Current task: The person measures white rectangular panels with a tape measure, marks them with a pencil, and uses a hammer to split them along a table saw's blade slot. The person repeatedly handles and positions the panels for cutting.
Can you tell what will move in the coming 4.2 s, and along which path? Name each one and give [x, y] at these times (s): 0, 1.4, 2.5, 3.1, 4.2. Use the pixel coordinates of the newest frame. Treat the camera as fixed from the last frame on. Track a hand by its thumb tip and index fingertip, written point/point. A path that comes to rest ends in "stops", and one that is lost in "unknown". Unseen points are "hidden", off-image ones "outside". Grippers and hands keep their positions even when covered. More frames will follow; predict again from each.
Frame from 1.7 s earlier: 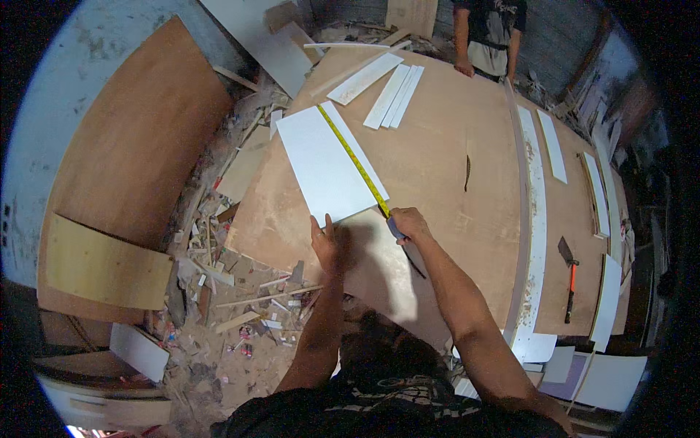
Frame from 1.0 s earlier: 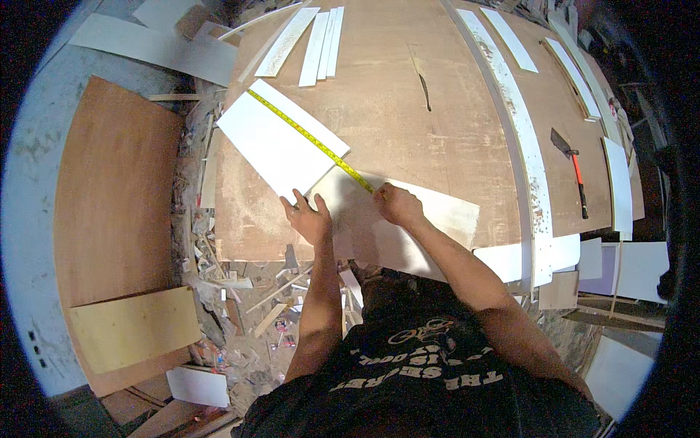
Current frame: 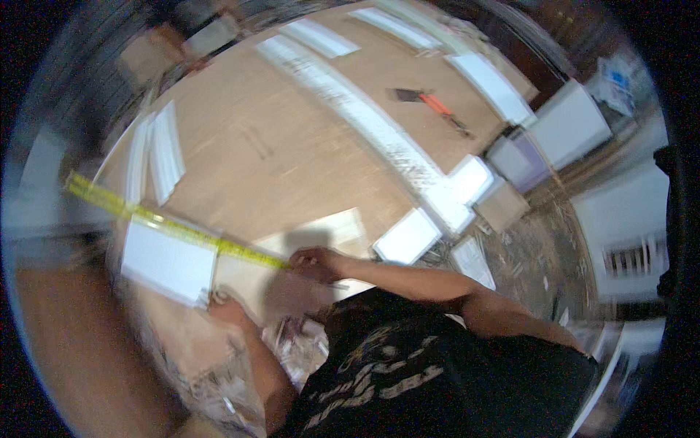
tape measure: [297, 264] [476, 217] [471, 118] stops
larger white panel: hidden [505, 160] [505, 160] [503, 160] [532, 135]
left hand: [222, 289]/[211, 292] [460, 204]/[459, 212] [471, 120]/[459, 112] stops
right hand: [294, 264]/[291, 267] [482, 221]/[478, 209] [531, 182]/[530, 183] [509, 170]/[515, 166] [547, 147]/[547, 146]

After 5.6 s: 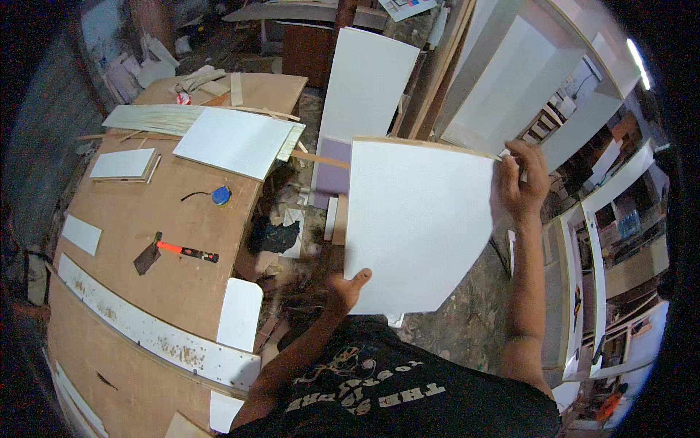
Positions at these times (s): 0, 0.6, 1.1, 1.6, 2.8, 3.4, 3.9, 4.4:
larger white panel: [418, 222] [322, 353] [256, 416] outside outside outside outside outside
left hand: [366, 270]/[355, 266] [303, 388]/[300, 384] outside outside [210, 437]/[220, 433] outside outside outside
right hand: [506, 156]/[511, 144] [393, 359]/[397, 354] [328, 407]/[332, 400] outside/[262, 437] outside outside [236, 417]/[228, 414] [227, 415]/[225, 408]

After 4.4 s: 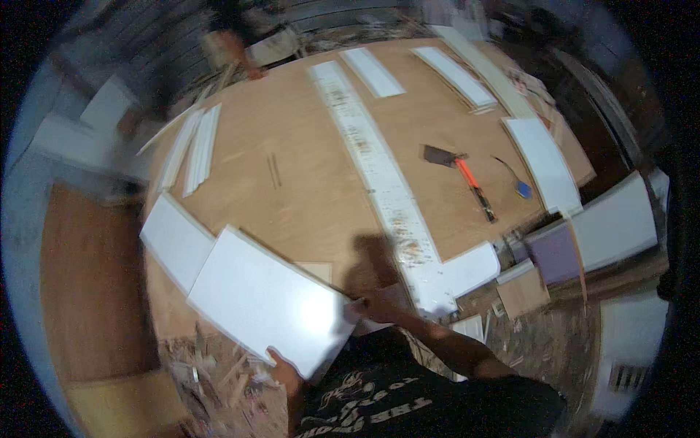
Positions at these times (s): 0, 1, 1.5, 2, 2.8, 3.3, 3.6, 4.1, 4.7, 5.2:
smaller white panel: [175, 239] [175, 239] [175, 239] [175, 239] [175, 239] [187, 238] [185, 240] [197, 277] [311, 269] [340, 248]
larger white panel: [273, 301] [220, 295] [264, 293] [268, 295] [295, 272] [348, 270] [365, 275] [480, 258] [533, 197] [534, 191]
left hand: [267, 348]/[277, 366] [212, 334]/[223, 347] [243, 331]/[253, 346] [256, 335]/[262, 337] [259, 312]/[256, 310] [196, 264]/[200, 277] [183, 268]/[196, 277] [201, 312]/[202, 318] [300, 317]/[292, 324] [321, 287]/[325, 293]

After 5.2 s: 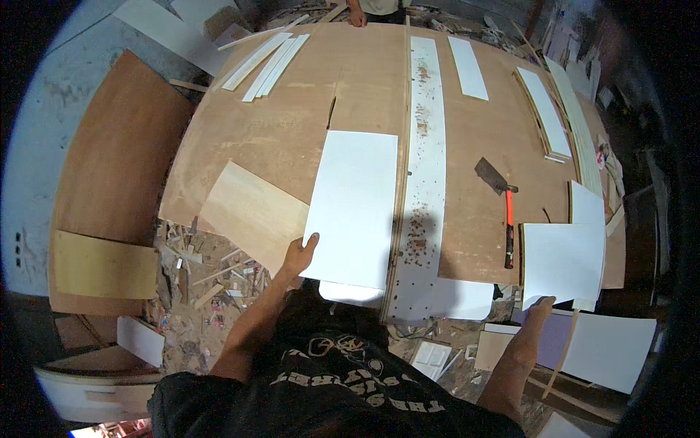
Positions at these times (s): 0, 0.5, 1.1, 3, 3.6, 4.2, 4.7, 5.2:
tape measure: [550, 255] [550, 255] [550, 255] [550, 255] [550, 255] [553, 256] [377, 210] [274, 172]
smaller white panel: [352, 208] [357, 205] [278, 211] [201, 170] [228, 124] stops
larger white panel: [562, 264] [563, 263] [538, 278] [254, 197] [221, 191] stops
light plywood panel: [254, 214] [254, 214] [254, 214] [204, 234] hidden hidden hidden hidden
left hand: [318, 236]/[320, 244] [326, 232]/[317, 235] [248, 249]/[249, 263] [204, 234]/[220, 234] [281, 281]/[284, 282] [331, 282]/[328, 277] [387, 244]/[395, 216] [295, 202]/[300, 175]
right hand: [553, 295]/[542, 296] [548, 295]/[534, 299] [519, 337]/[515, 338] [292, 222]/[292, 225] [490, 308]/[504, 313] [544, 255]/[554, 252] [393, 231]/[396, 226] [322, 189]/[324, 188]

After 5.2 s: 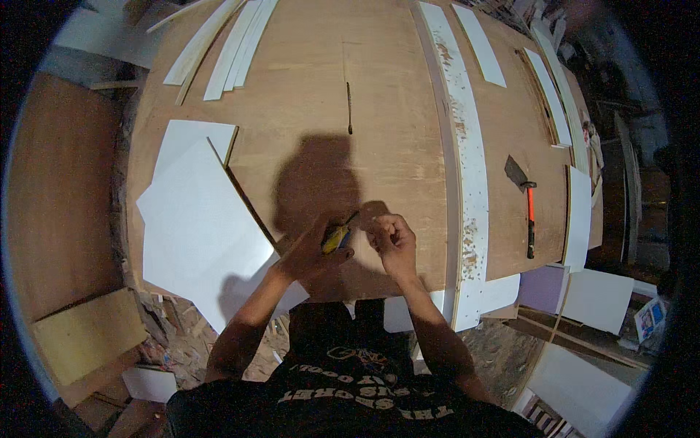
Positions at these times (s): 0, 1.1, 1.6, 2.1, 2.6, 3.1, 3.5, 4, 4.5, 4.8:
tape measure: [336, 239] [350, 265] [273, 153] [290, 131] [269, 168] hidden hidden hidden hidden hidden
white T-shaped saw fence: [465, 159] [465, 159] [465, 159] [464, 161] [453, 165] [451, 170] [452, 173] [469, 218] [481, 241] [493, 228]
orange-handled hammer: [530, 214] [530, 214] [530, 214] [530, 214] [530, 214] [530, 214] [530, 214] [530, 214] [530, 214] [519, 202]
left hand: [349, 253]/[342, 213] [356, 277]/[351, 241] [284, 156]/[281, 152] [299, 135]/[295, 131] [276, 165]/[265, 163] [361, 320]/[343, 312] [381, 302]/[366, 307] [388, 310]/[388, 297] [403, 381]/[398, 353] [398, 383]/[393, 360]
right hand: [375, 226]/[374, 224] [351, 259]/[356, 243] [437, 154]/[437, 160] [472, 228]/[473, 221] [507, 294]/[496, 294] [504, 280]/[493, 278] [516, 283]/[509, 279] [538, 327]/[539, 320] [468, 305]/[470, 283] [516, 232]/[524, 226]

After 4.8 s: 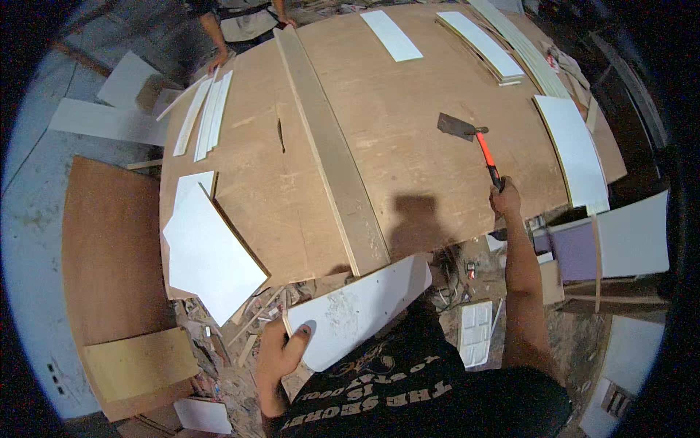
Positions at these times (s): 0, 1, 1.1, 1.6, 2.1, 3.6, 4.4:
white T-shaped saw fence: [337, 164] [332, 173] [330, 175] [333, 170] [331, 158] [338, 164] [331, 200]
orange-handled hammer: [488, 157] [383, 238] [414, 236] [369, 235] [377, 239] [351, 118] [418, 249]
left hand: [303, 331]/[305, 311] [288, 327]/[292, 330] [287, 327]/[292, 330] [289, 327]/[292, 330] [288, 328]/[291, 331] [291, 342]/[292, 334] [320, 319]/[324, 287]
right hand: [494, 188]/[504, 180] [395, 280]/[398, 281] [400, 277]/[402, 283] [386, 280]/[390, 274] [388, 276]/[393, 276] [364, 137]/[375, 152] [434, 281]/[434, 284]

